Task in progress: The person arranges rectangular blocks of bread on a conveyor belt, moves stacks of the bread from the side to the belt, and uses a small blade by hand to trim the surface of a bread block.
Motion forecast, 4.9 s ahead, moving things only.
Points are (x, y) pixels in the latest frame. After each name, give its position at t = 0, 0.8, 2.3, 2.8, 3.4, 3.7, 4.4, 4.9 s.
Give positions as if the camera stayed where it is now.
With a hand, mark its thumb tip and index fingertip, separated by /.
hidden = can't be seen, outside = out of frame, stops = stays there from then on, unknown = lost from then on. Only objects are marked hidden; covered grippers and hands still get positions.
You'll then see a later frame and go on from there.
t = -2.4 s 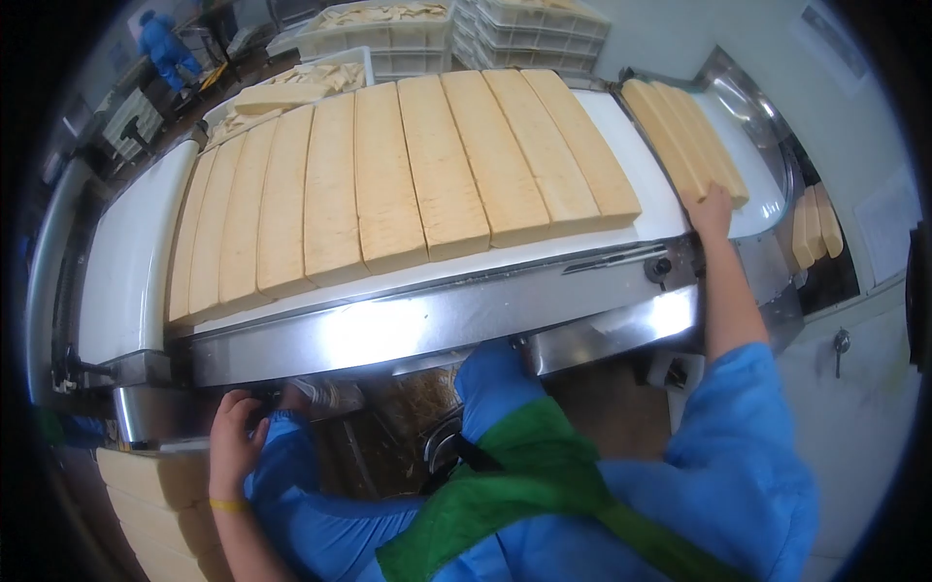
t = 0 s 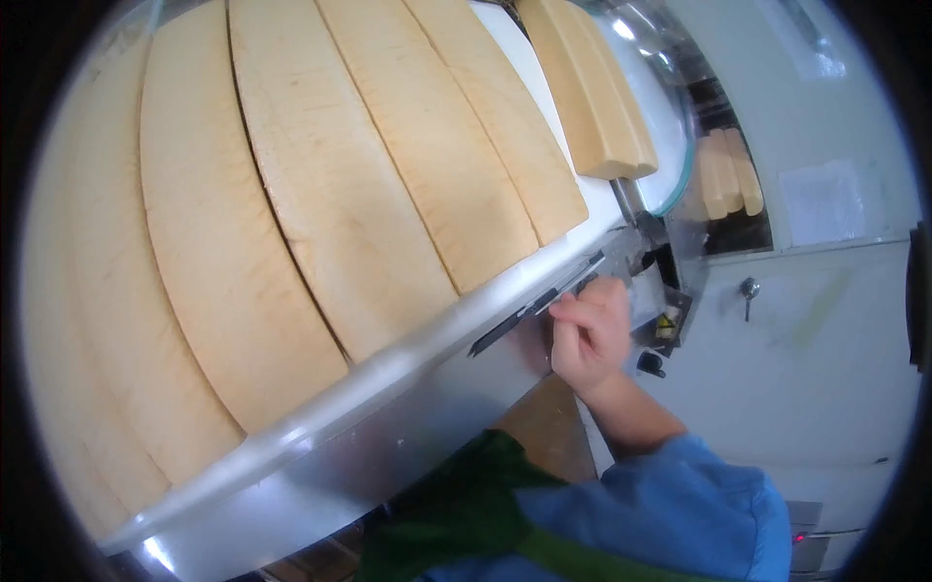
long rectangular bread block: (565, 87) (639, 111) hidden hidden hidden hidden hidden hidden
long rectangular bread block: (625, 93) (625, 93) (665, 142) (672, 181) hidden hidden hidden hidden
left hand: outside/(205, 581) outside outside outside outside outside stops
right hand: (560, 307)/(558, 308) (580, 150)/(611, 139) (618, 152)/(618, 150) (576, 175)/(579, 133) (499, 336)/(514, 313) (496, 322)/(498, 308) stops

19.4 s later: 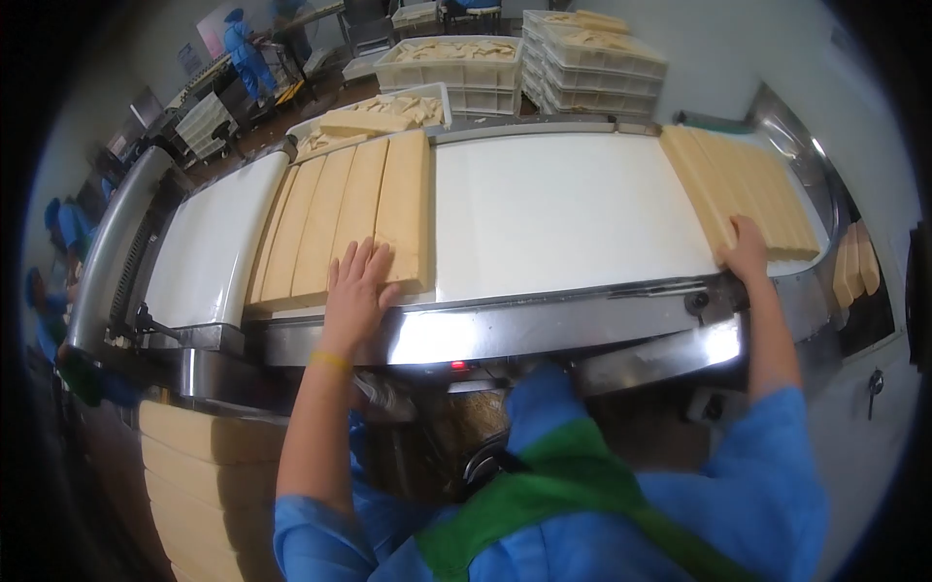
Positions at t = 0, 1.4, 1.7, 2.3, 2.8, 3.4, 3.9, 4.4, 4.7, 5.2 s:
long rectangular bread block: (699, 192) (475, 205) (471, 206) (464, 210) (459, 203) (417, 209) (380, 211) (356, 214) stops
long rectangular bread block: (722, 186) (722, 186) (722, 186) (722, 186) (722, 186) (463, 204) (425, 203) (410, 203) (395, 207) (395, 207)
long rectangular bread block: (743, 189) (705, 181) (620, 192) (560, 197) (560, 197) (509, 198) (475, 202) (442, 200) stops
long rectangular bread block: (762, 194) (762, 194) (762, 194) (762, 194) (762, 194) (553, 194) (520, 195) (487, 194) stops
long rectangular bread block: (779, 198) (779, 198) (779, 198) (739, 194) (700, 189) (591, 188) (557, 186) (530, 189) stops
long rectangular bread block: (795, 202) (795, 202) (795, 202) (795, 202) (795, 202) (795, 202) (795, 202) (725, 195) (717, 193) (578, 187)
left hand: (391, 285)/(384, 248) (478, 285)/(463, 257) (478, 284)/(465, 256) (477, 282)/(463, 256) (470, 272)/(457, 249) (412, 279)/(405, 259) (462, 286)/(447, 243) (453, 278)/(440, 241) (430, 289)/(424, 261) (368, 399)/(365, 385)
right hand: (723, 247)/(734, 218) (708, 223)/(731, 216) (717, 217)/(718, 215) (735, 219)/(750, 214) (729, 203)/(722, 208) (598, 240)/(607, 198) (544, 266)/(560, 208) (740, 241)/(761, 235) (748, 211)/(763, 211) (590, 227)/(597, 201)

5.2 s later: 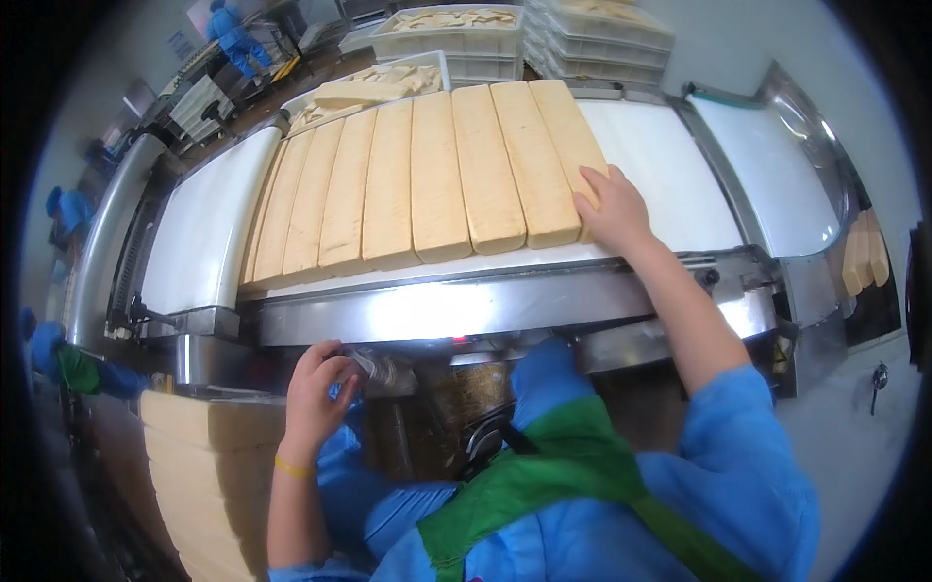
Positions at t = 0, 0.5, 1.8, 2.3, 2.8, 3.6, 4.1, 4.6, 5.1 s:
long rectangular bread block: (574, 154) (263, 363) stops
left hand: (352, 379)/(348, 365) (361, 409)/(357, 397) (384, 419)/(371, 401) stops
right hand: (585, 197)/(594, 170) (593, 252)/(601, 228) (601, 262)/(602, 254) stops

